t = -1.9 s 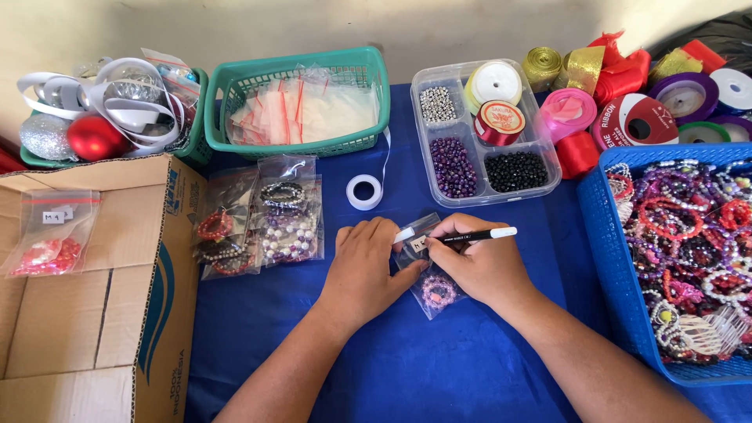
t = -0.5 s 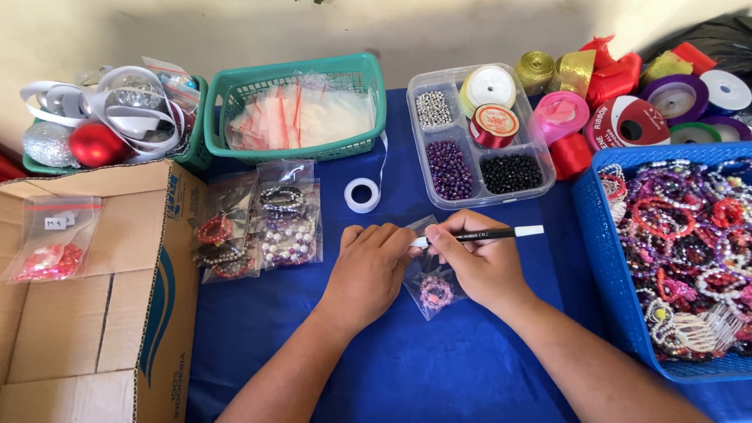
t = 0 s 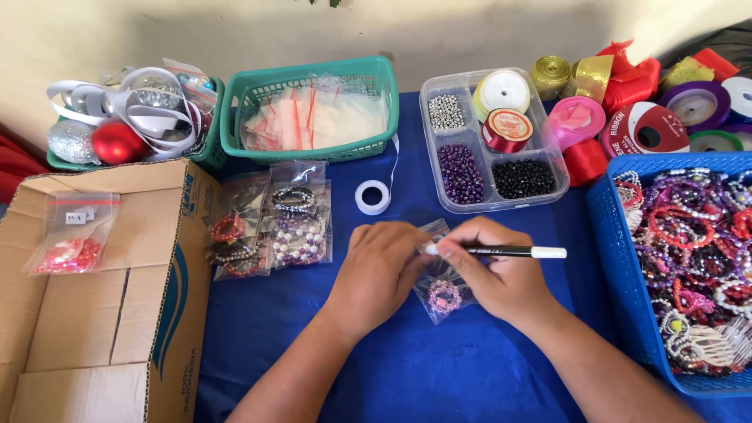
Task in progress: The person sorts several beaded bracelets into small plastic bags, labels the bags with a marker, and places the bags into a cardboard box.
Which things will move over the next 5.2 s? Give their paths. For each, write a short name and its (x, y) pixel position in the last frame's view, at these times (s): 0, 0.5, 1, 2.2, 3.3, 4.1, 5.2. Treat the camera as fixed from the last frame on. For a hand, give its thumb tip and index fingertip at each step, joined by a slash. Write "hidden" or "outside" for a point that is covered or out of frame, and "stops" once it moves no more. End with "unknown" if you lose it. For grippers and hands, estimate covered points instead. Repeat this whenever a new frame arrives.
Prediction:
black marker with white ends: (493, 250) (475, 230) (440, 228) (440, 228) (440, 228) (440, 228) hidden
small bag with pink bracelet: (442, 284) (440, 278) (419, 264) (153, 239) (59, 239) stops
small bag with black and silver bracelets: (295, 194) (295, 194) (295, 194) (295, 194) (295, 194) (295, 194) (318, 188)
small bag with white and purple bracelets: (300, 240) (300, 240) (300, 240) (300, 240) (300, 240) (300, 240) (323, 245)
left hand: (428, 260)/(428, 239) (415, 262)/(398, 252) (401, 247)/(388, 218) (105, 259)/(109, 247) (254, 168)/(241, 162) (306, 203)/(301, 185) (337, 265)/(327, 238)
right hand: (445, 246)/(449, 246) (467, 229)/(464, 217) (435, 269)/(438, 228) (181, 268)/(176, 225) (261, 245)/(257, 225) (341, 260)/(350, 243) (345, 218)/(337, 203)

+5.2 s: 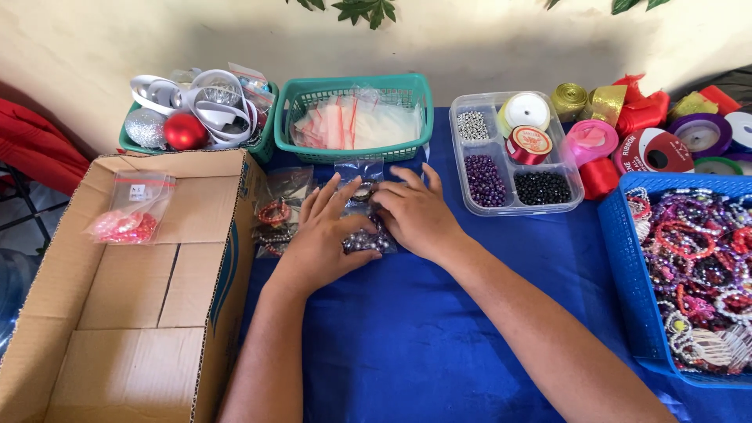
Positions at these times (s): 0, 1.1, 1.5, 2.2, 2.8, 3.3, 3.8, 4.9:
black marker with white ends: hidden hidden (460, 233) (499, 244) (484, 220) stops
small bag with black and silver bracelets: (361, 188) (402, 239) (444, 281) (458, 300) stops
white label tape roll: (412, 199) (412, 199) (412, 199) (412, 199) (430, 212) (430, 213) (428, 210) (426, 208)
small bag with white and purple bracelets: (364, 239) (358, 218) (341, 227) stops
left hand: (374, 259)/(368, 233) (372, 253)/(364, 223) (438, 274)/(444, 260) (466, 292)/(457, 243) (424, 227)/(425, 214) (419, 229)/(423, 213) (418, 229)/(422, 215) (426, 227)/(424, 227)
right hand: (383, 218)/(376, 204) (422, 257)/(420, 250) (472, 263)/(470, 247) (499, 267)/(502, 250) (467, 258)/(460, 230) (447, 228)/(443, 199) (450, 234)/(445, 218) (451, 232)/(441, 217)

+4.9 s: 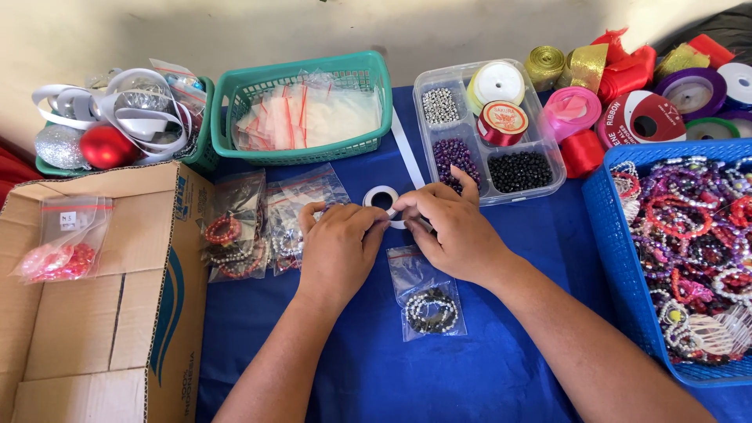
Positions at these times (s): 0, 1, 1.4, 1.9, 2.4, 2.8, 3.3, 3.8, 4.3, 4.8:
left hand: (383, 223)/(382, 223) (399, 239)/(386, 218) (389, 236)/(383, 213) (400, 258)/(410, 229) (416, 268)/(426, 250) (413, 273)/(420, 253) (412, 269)/(413, 245) (411, 288)/(411, 241) (408, 290)/(411, 243) (405, 280)/(417, 272)
right hand: (411, 225)/(398, 210) (409, 227)/(395, 220) (413, 224)/(401, 216) (418, 217)/(403, 205) (416, 217)/(403, 204) (415, 219)/(402, 204) (423, 282)/(422, 267) (427, 271)/(426, 258) (428, 285)/(423, 275) (452, 245)/(463, 229)

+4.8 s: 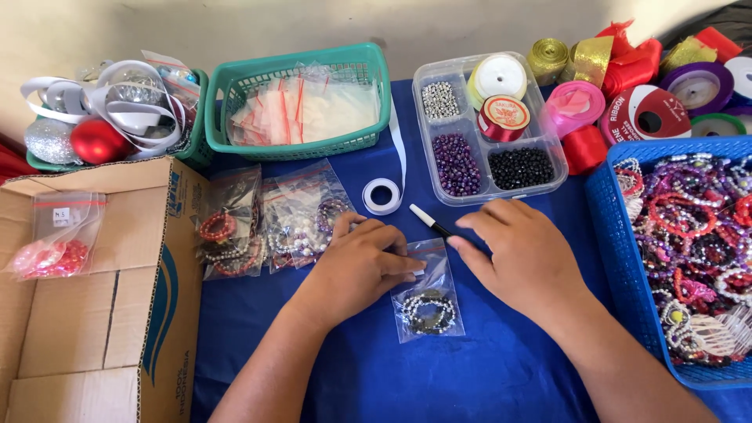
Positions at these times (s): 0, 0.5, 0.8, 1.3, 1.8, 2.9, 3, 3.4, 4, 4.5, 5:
black marker with white ends: (442, 230) (443, 210) (454, 234) (493, 222) (491, 230) (467, 241) (467, 242) (463, 243) (465, 243) (474, 237) (470, 242)
small bag with black and silver bracelets: (427, 294) (440, 285) (436, 277) (443, 272) (446, 278) (434, 278) stops
left hand: (406, 279)/(418, 272) (417, 282)/(423, 258) (403, 296)/(420, 266) (422, 267)/(415, 241) (415, 257)/(420, 249) (416, 274)/(404, 249) (414, 271)/(403, 249) (414, 272)/(405, 248) (415, 273)/(402, 249) (425, 268)/(405, 249) (425, 269)/(404, 248)
right hand: (453, 245)/(465, 228) (460, 241)/(454, 225) (441, 286)/(433, 225) (459, 228)/(456, 226) (451, 242)/(445, 242) (427, 256)/(425, 252) (428, 257)/(425, 253) (427, 256)/(424, 250) (429, 253)/(427, 249) stops

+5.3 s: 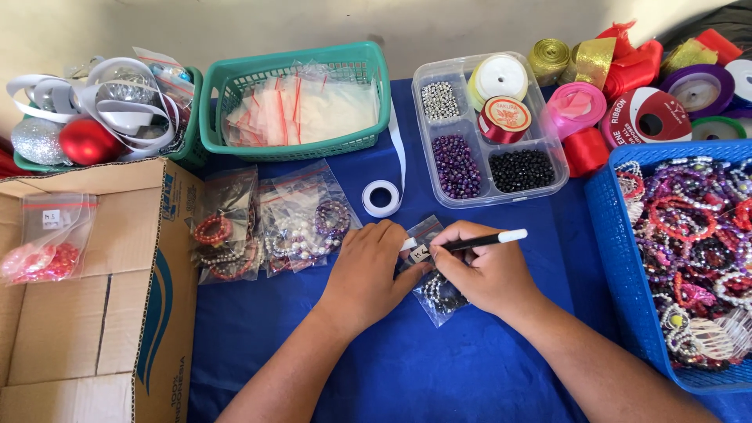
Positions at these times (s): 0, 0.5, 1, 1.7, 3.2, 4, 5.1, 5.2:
black marker with white ends: (477, 242) (510, 225) (483, 237) (485, 216) (430, 217) stops
small bag with black and silver bracelets: (436, 281) (447, 279) (447, 279) (447, 279) (276, 272) (51, 212) (62, 214) (73, 209)
left hand: (426, 271)/(403, 250) (412, 255)/(411, 242) (415, 262)/(418, 248) (419, 252)/(409, 220) (265, 290)/(192, 234) (31, 204)/outside (38, 216)/(38, 204) (45, 225)/(50, 217)
right hand: (436, 253)/(434, 254) (463, 228)/(465, 229) (436, 247)/(437, 245) (506, 209)/(500, 206) (328, 251)/(326, 247) (91, 221)/(71, 199) (128, 218)/(83, 198) (135, 217)/(100, 193)

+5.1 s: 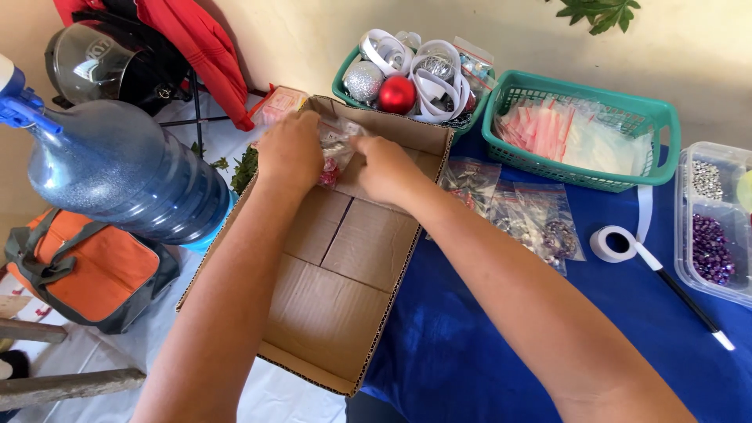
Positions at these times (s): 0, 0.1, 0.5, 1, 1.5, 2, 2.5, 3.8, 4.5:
black marker with white ends: (684, 295) (684, 295) (684, 295) (684, 295) (684, 295) (684, 295) (684, 295) (671, 288) (743, 304)
small bag with black and silver bracelets: (336, 143) (343, 142) (352, 164) (322, 136) (332, 141) (342, 131) (319, 152) stops
small bag with purple bracelet: (555, 229) (555, 229) (555, 229) (555, 229) (555, 229) (555, 229) hidden (603, 336) (606, 345)
left hand: (312, 136)/(313, 127) (310, 144)/(312, 140) (305, 150)/(315, 145) (283, 119)/(287, 107) (332, 150)/(320, 140) (354, 145)/(325, 135) (598, 170)/(586, 136) (603, 323)/(640, 308) (636, 330)/(636, 308)
right hand: (369, 167)/(347, 137) (377, 168)/(359, 138) (392, 182)/(387, 177) (343, 133)/(324, 114) (363, 148)/(347, 117) (446, 153)/(435, 132) (521, 267)/(537, 231) (703, 319)/(713, 311) (719, 305)/(725, 304)

